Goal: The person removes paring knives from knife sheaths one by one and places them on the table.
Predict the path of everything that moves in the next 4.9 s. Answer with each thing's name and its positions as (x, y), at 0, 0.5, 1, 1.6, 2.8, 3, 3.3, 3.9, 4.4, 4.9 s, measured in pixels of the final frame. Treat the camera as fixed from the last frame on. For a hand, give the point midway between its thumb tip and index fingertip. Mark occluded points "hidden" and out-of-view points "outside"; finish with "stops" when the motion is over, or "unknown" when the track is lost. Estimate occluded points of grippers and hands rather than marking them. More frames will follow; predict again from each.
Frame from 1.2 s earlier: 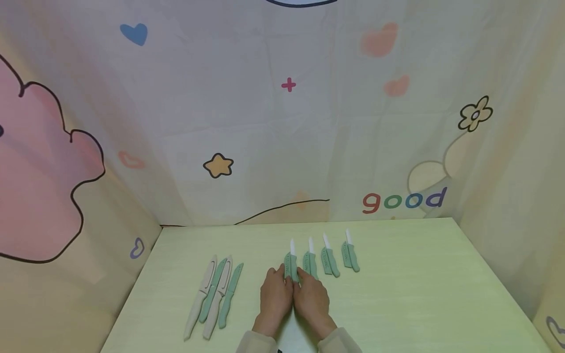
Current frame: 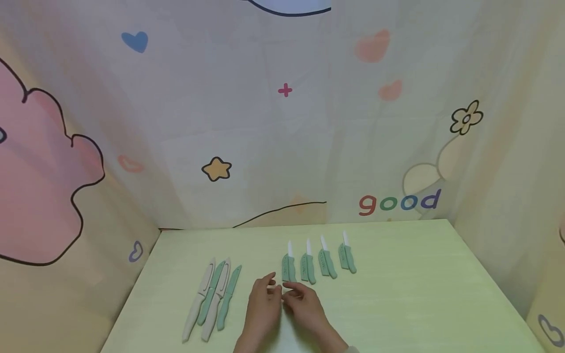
green paring knife with white blade: (227, 298) (227, 298) (227, 298) (230, 288) (241, 298) (245, 298) (254, 297) (270, 295) (282, 295) (291, 294)
green knife sheath: (233, 280) (233, 280) (233, 280) (233, 277) (239, 278) (243, 276) (251, 274) (267, 271) (280, 271) (290, 271)
left hand: (279, 272) (256, 279) (250, 283) (240, 285) (243, 284) (248, 284) (257, 281) (272, 280) (284, 279) (293, 280)
right hand: (285, 282) (273, 286) (264, 286) (247, 290) (255, 288) (257, 289) (261, 291) (275, 291) (286, 290) (296, 292)

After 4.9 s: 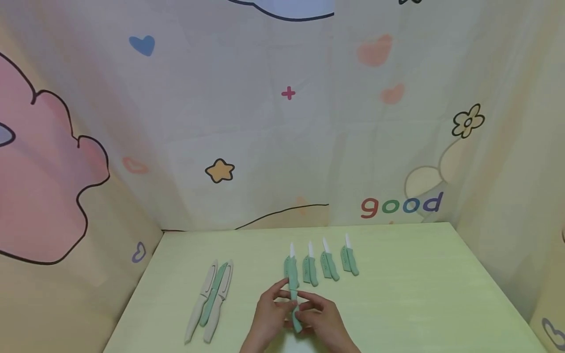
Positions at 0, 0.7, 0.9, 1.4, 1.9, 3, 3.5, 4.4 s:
green paring knife with white blade: (294, 295) (302, 296) (303, 296) (304, 296) (305, 297) (304, 297) (305, 296) (306, 302)
green knife sheath: (292, 273) (301, 274) stops
left hand: (295, 281) (303, 283) (304, 282) (304, 281) (305, 283) (301, 268) stops
right hand: (298, 293) (305, 295) (306, 295) (306, 294) (307, 295) (306, 297) (306, 297) (307, 303)

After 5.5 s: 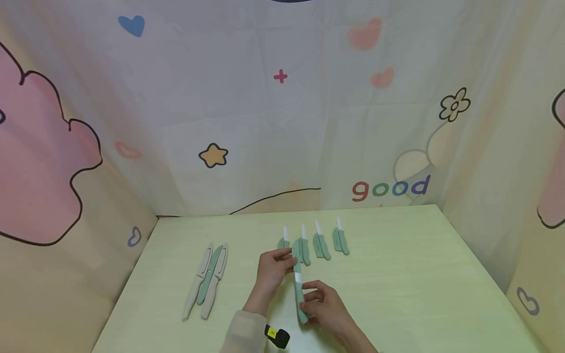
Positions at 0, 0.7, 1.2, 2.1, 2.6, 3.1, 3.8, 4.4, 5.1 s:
green paring knife with white blade: (299, 287) (295, 302) (300, 295) (303, 282) (304, 279) (304, 278) (301, 277) (292, 275) (278, 274)
green knife sheath: (296, 255) (287, 249) (287, 253) (295, 270) (298, 274) (297, 279) (295, 283) (287, 282) (271, 278)
left hand: (296, 250) (288, 242) (288, 247) (296, 261) (298, 266) (298, 270) (296, 275) (288, 279) (273, 274)
right hand: (300, 288) (297, 300) (301, 293) (304, 280) (305, 277) (305, 276) (303, 277) (296, 279) (284, 278)

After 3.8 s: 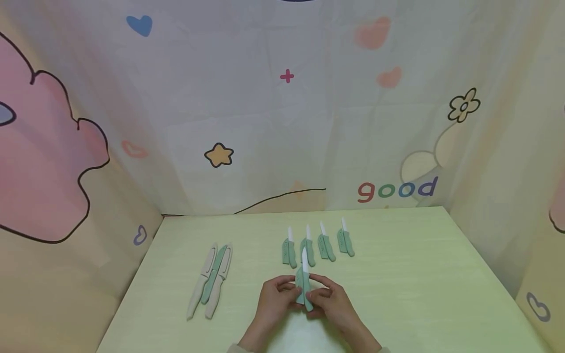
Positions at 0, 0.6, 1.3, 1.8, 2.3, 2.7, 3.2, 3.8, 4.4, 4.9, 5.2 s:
green paring knife with white blade: (305, 278) (296, 276) (283, 274) (276, 271) (273, 265) (272, 262) (270, 259) stops
green knife sheath: (299, 284) (291, 283) (275, 278) (269, 274) (267, 267) (266, 264) (265, 261) stops
left hand: (301, 276) (292, 279) (277, 275) (269, 270) (268, 264) (266, 261) (266, 260) (266, 259) (265, 257) (261, 262) (248, 269)
right hand: (308, 278) (301, 280) (288, 279) (282, 273) (279, 269) (278, 265) (275, 262) (273, 260) (273, 259) (272, 262) (261, 272)

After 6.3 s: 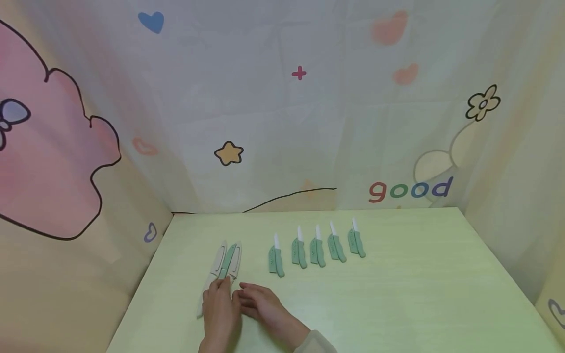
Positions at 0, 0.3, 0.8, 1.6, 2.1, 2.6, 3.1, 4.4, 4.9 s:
beige paring knife with steel blade: (231, 279) (234, 280) (238, 280) (254, 278) (271, 280) (288, 280) (306, 282) (320, 286) (322, 287)
beige knife sheath: (235, 260) (236, 259) (240, 258) (254, 255) (271, 256) (287, 257) (304, 258) (317, 260) (320, 261)
left hand: (237, 277) (237, 276) (239, 275) (256, 275) (274, 275) (291, 277) (307, 278) (321, 282) (321, 279)
right hand: (246, 280) (246, 281) (250, 281) (265, 278) (278, 276) (291, 277) (306, 278) (318, 281) (319, 283)

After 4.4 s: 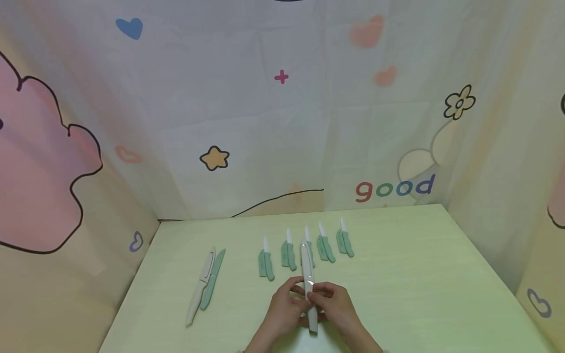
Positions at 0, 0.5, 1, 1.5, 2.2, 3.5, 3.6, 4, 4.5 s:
beige paring knife with steel blade: (309, 287) (311, 288) (310, 292) (310, 292) (310, 293) (308, 299) (308, 300) (308, 305) (307, 309)
left hand: (310, 283) (310, 280) (305, 267) (307, 262) (308, 263) (305, 261) stops
right hand: (308, 283) (309, 284) (307, 289) (307, 292) (308, 293) (307, 299) (307, 300) (306, 304) (307, 308)

